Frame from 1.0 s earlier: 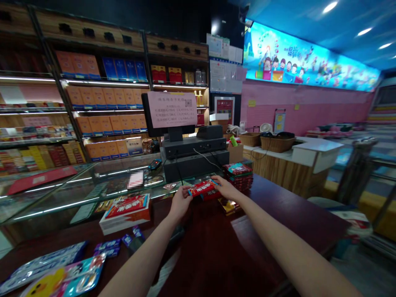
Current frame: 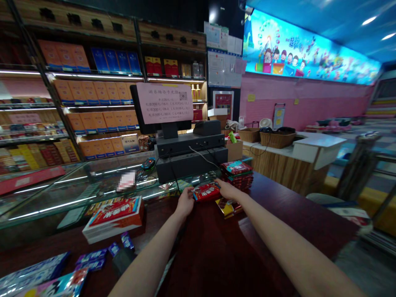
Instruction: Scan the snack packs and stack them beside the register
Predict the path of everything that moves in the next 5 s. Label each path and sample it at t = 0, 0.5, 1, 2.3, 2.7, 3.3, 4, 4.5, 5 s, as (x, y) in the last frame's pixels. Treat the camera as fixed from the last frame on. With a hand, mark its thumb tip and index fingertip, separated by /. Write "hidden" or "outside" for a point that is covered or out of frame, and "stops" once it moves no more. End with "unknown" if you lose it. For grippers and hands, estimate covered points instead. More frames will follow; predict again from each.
right hand: (219, 190)/(213, 182) (221, 189)/(212, 179) (223, 192)/(210, 184) (226, 194)/(212, 185) (224, 193)/(210, 184) (196, 200)/(181, 193) (159, 212)/(148, 202) (136, 218)/(129, 201) (130, 220)/(130, 198)

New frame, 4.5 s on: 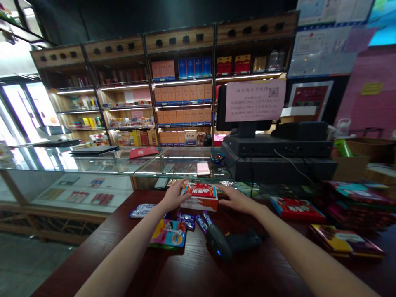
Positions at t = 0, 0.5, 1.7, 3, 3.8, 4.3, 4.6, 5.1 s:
red snack box with blue ends: (199, 191) (201, 191) (215, 197) (227, 199) (222, 197) (204, 190) (200, 188) (198, 188)
black handheld barcode scanner: (230, 243) (230, 243) (230, 243) (230, 243) (230, 243) (230, 243) (229, 242) (229, 232)
left hand: (189, 195)/(187, 180) (192, 206)/(192, 182) (205, 207)/(204, 184) (208, 205)/(206, 184) (207, 203)/(203, 185) (192, 198)/(189, 181) (187, 197)/(184, 181) (186, 196)/(182, 181)
right hand: (219, 202)/(212, 186) (213, 202)/(210, 183) (233, 211)/(230, 185) (247, 199)/(242, 201) (246, 200)/(241, 201) (241, 248)/(229, 219) (247, 263)/(227, 227) (244, 244)/(229, 224)

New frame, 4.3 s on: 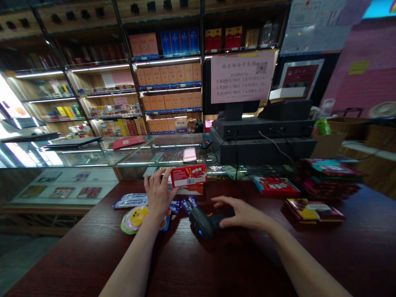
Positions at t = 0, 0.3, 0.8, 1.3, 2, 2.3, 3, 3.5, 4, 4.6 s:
red snack box with blue ends: (188, 176) (184, 174) (182, 174) (179, 173) (179, 173) (179, 173) (184, 173) (199, 181) (202, 182) (206, 182)
black handheld barcode scanner: (210, 223) (209, 223) (209, 214) (213, 199) (212, 204) (210, 210) (210, 219) stops
left hand: (176, 185)/(171, 168) (171, 184)/(166, 168) (170, 183)/(164, 168) (169, 183)/(161, 168) (168, 183)/(160, 168) (169, 182)/(160, 168) (172, 183)/(165, 168) (184, 188)/(182, 172) (186, 189)/(185, 171) (189, 186)/(185, 176)
right hand: (221, 227)/(212, 202) (226, 238)/(211, 209) (225, 222)/(211, 206) (225, 210)/(215, 191) (223, 214)/(213, 199) (223, 221)/(212, 201) (217, 212)/(210, 197) (223, 189)/(221, 173) (222, 189)/(219, 175) (226, 186)/(225, 182)

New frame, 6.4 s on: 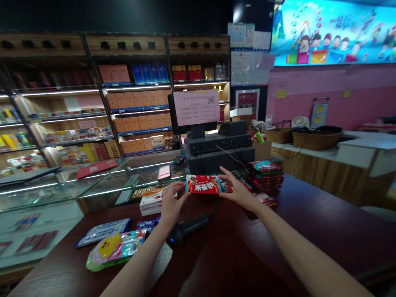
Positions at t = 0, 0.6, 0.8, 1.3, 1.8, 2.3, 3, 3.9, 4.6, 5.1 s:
red snack box with blue ends: (204, 185) (222, 185) (223, 186) (227, 186) (228, 187) (232, 184) stops
left hand: (188, 193)/(183, 185) (209, 191)/(207, 183) (211, 191)/(210, 185) (216, 191)/(214, 186) (216, 191)/(214, 187) (218, 195)/(219, 187) (225, 197)/(225, 184) (225, 199)/(225, 185) (212, 199)/(215, 186) unknown
right hand: (220, 194)/(221, 167) (238, 192)/(230, 168) (239, 192)/(229, 170) (239, 192)/(228, 173) (244, 189)/(231, 174) (251, 189)/(236, 173) (253, 191)/(239, 174) (254, 189)/(240, 175) (245, 190)/(230, 178) (222, 196)/(207, 186)

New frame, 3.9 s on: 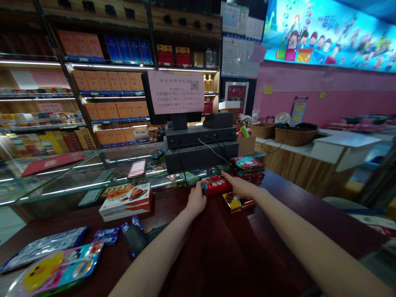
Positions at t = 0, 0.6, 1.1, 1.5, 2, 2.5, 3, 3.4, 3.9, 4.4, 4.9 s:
white and orange snack box: (126, 197) (126, 197) (126, 197) (126, 197) (126, 197) (124, 200) (133, 198) (147, 196) (152, 201) (151, 205) (142, 202)
left hand: (203, 198)/(205, 183) (189, 200)/(194, 185) unknown
right hand: (235, 188)/(222, 172) (225, 189)/(210, 175) (200, 196)/(184, 186) (180, 205)/(165, 193) (159, 210)/(144, 196) (149, 211)/(141, 190) (158, 209)/(153, 191) (172, 205)/(169, 192) (176, 202)/(175, 195) stops

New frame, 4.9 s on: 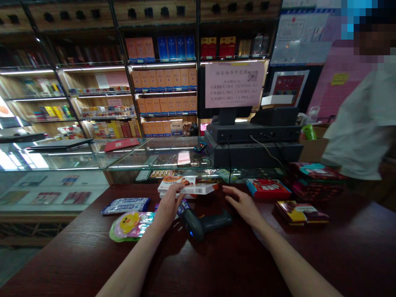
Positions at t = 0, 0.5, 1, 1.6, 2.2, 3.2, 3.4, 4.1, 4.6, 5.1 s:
black handheld barcode scanner: (203, 225) (203, 224) (210, 226) (241, 213) (252, 217) (243, 228) (227, 232) (227, 236) stops
white and orange snack box: (197, 188) (200, 189) (201, 189) (205, 186) (206, 188) (206, 187) (203, 187) (204, 185) (218, 192) (222, 193)
left hand: (183, 194)/(185, 187) (189, 196)/(191, 191) (191, 197)/(192, 191) (198, 193)/(199, 187) (199, 195)/(200, 189) (200, 195)/(200, 189) (196, 193)/(197, 187) (190, 190)/(190, 183) (198, 194)/(198, 186) (200, 195)/(202, 190)
right hand: (226, 197)/(221, 187) (216, 236)/(209, 215) (220, 237)/(209, 217) (249, 226)/(240, 208) (263, 232)/(249, 213) (255, 244)/(240, 224) (240, 247)/(228, 226) (236, 214)/(228, 202) (247, 194)/(243, 186) (249, 193)/(242, 188)

